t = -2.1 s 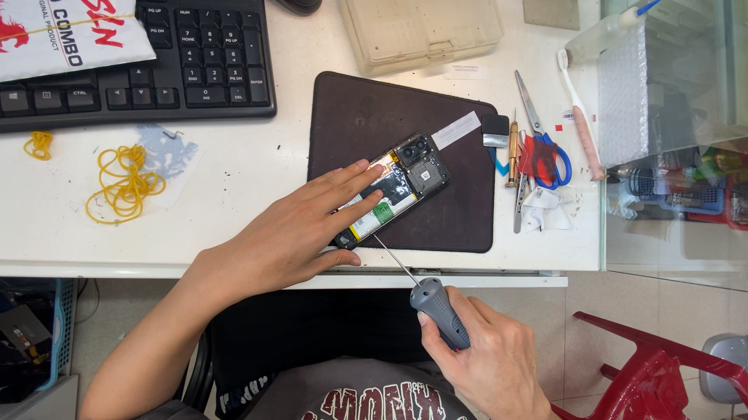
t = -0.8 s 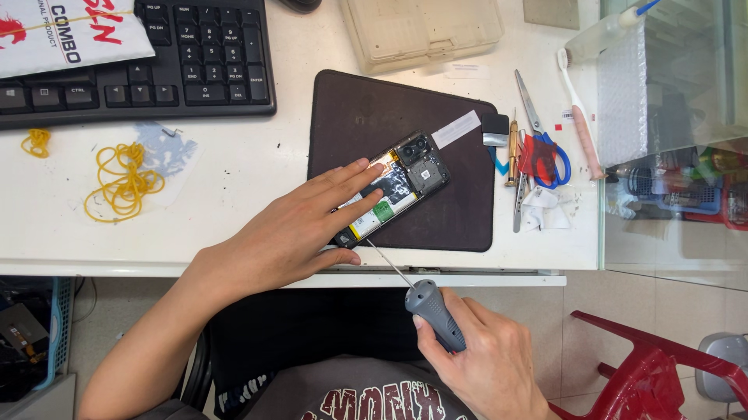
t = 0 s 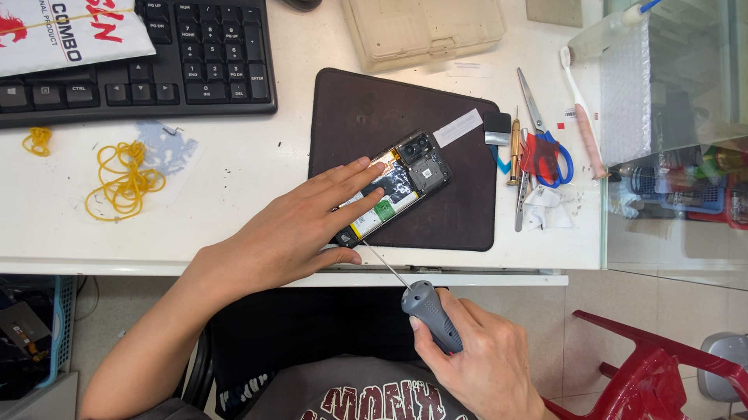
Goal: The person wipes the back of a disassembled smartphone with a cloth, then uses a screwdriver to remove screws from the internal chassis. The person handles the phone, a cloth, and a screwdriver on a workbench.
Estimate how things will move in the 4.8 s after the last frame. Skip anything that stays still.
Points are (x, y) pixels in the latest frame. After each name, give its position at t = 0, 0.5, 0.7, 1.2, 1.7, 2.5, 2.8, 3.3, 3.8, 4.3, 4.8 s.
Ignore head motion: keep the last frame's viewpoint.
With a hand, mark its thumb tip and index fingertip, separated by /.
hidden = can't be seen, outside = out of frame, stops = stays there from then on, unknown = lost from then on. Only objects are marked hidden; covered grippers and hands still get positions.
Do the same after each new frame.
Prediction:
grey electric screwdriver: (429, 314) (432, 314) (432, 313) (433, 313) (429, 313) (455, 305) (467, 299) (469, 297) (468, 299) (450, 318) (447, 314)
left hand: (360, 268)/(381, 194) (360, 268)/(381, 194) (360, 267)/(380, 193) (360, 267)/(380, 193) (360, 267)/(381, 193) (357, 257)/(362, 222) (342, 259)/(356, 232) (345, 250)/(348, 231) (316, 251)/(320, 256) (405, 272)/(409, 268) (360, 256)/(366, 252)
right hand: (421, 323)/(434, 295) (423, 324)/(436, 296) (424, 323)/(436, 295) (425, 324)/(437, 293) (423, 323)/(435, 293) (441, 312)/(456, 283) (453, 304)/(469, 278) (459, 303)/(472, 276) (455, 307)/(467, 278) (440, 329)/(447, 291) (439, 327)/(446, 290)

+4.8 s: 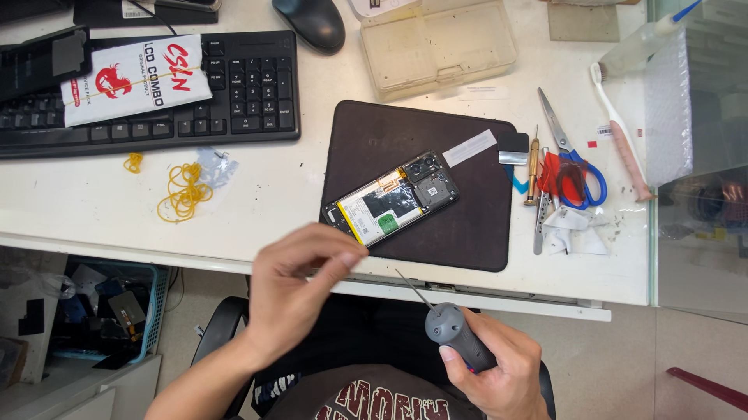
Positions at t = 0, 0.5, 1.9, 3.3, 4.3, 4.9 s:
grey electric screwdriver: (456, 334) (445, 330) (430, 342) (491, 261) (436, 205) (433, 207)
left hand: (352, 258)/(359, 255) (391, 271)/(397, 269) (379, 272)/(388, 272) (357, 260)/(319, 168) (355, 248)/(334, 211) (356, 248)/(337, 213)
right hand: (446, 346)/(457, 309) (432, 333)/(453, 299) (432, 350)/(418, 346) (484, 274)/(494, 236) (437, 228)/(434, 179) (437, 231)/(433, 182)

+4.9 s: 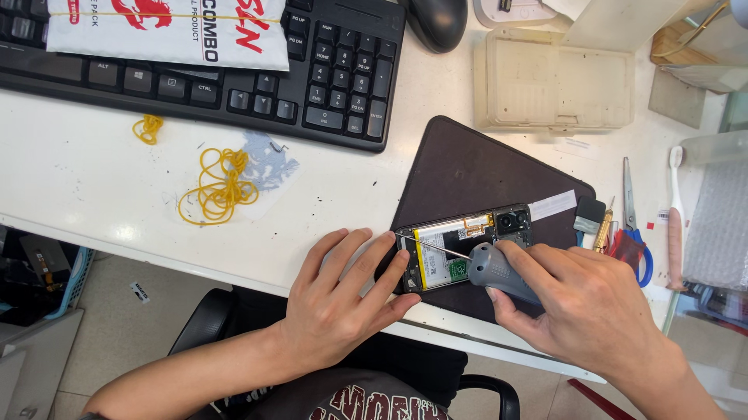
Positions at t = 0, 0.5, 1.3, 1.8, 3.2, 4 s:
right hand: (498, 295)/(507, 244) (499, 296)/(506, 240) (520, 303)/(504, 228) (513, 303)/(495, 232) (505, 308)/(482, 235) (509, 298)/(490, 230)

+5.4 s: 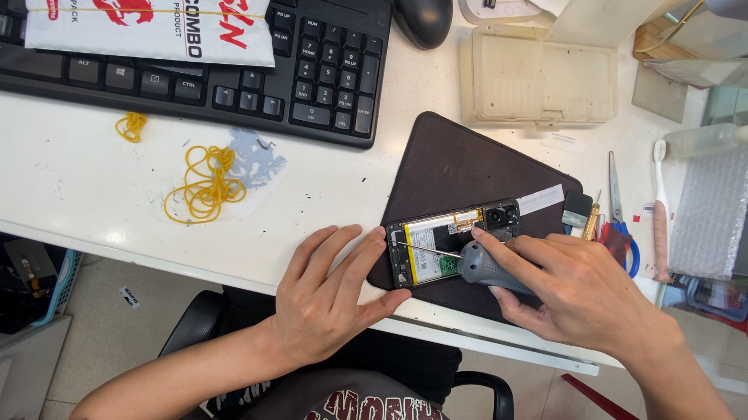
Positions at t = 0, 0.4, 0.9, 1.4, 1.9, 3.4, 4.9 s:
grey electric screwdriver: (489, 267) (489, 270) (490, 272) (490, 272) (491, 279) (492, 283) (495, 288)
right hand: (498, 294)/(474, 228) (497, 298)/(472, 232) (499, 300)/(472, 232) (498, 300)/(474, 232) (501, 305)/(471, 238) (503, 309)/(472, 240) (507, 313)/(477, 248)

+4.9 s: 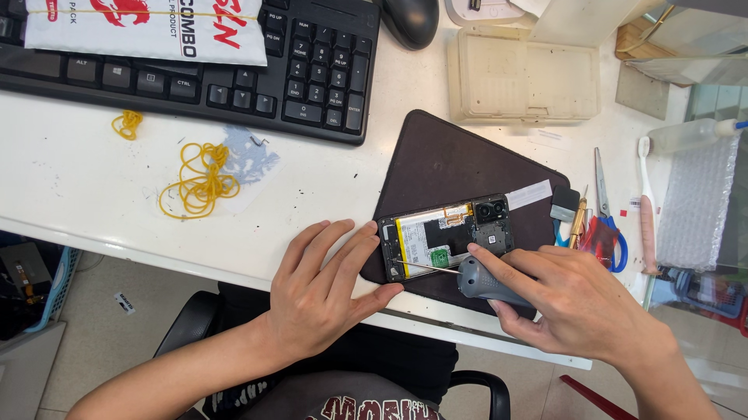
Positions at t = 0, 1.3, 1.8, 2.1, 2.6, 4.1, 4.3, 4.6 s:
grey electric screwdriver: (487, 281) (486, 282) (486, 283) (484, 285) (484, 287) (470, 341) (447, 354) (433, 356)
left hand: (397, 285)/(367, 239) (392, 289)/(391, 260) (392, 289)/(390, 265) (393, 289)/(386, 265) (391, 287)/(387, 269) (407, 333)/(405, 298) (412, 325)/(418, 319) (426, 327)/(432, 326)
right hand: (500, 306)/(469, 242) (498, 306)/(468, 244) (497, 306)/(467, 245) (496, 307)/(466, 247) (496, 308)/(466, 248) (467, 356)/(464, 296) (447, 367)/(449, 314) (438, 374)/(433, 315)

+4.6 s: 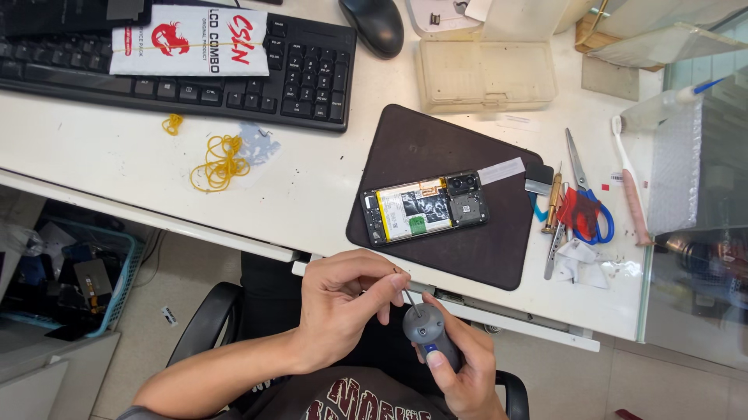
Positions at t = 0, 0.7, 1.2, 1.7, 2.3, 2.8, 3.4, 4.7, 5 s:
grey electric screwdriver: (429, 335) (434, 344) (433, 344) (422, 342) (435, 353) (461, 330) (472, 329) (593, 358) (576, 359)
small white cloth: (580, 264) (580, 264) (580, 264) (580, 264) (580, 264) (580, 264) (580, 264) (592, 269) (593, 271)
left hand: (398, 281)/(405, 282) (431, 293)/(435, 295) (426, 284)/(430, 288) (410, 272)/(416, 277) (305, 201)/(316, 201) (298, 171)/(300, 164) (293, 155)/(289, 158) (550, 263)/(565, 252) (580, 277)/(580, 264)
right hand: (432, 350)/(430, 299) (436, 358)/(439, 309) (434, 358)/(443, 311) (425, 356)/(430, 312) (444, 365)/(432, 317) (470, 336)/(453, 304) (481, 331)/(468, 299) (600, 363)/(595, 325) (585, 368)/(564, 331)

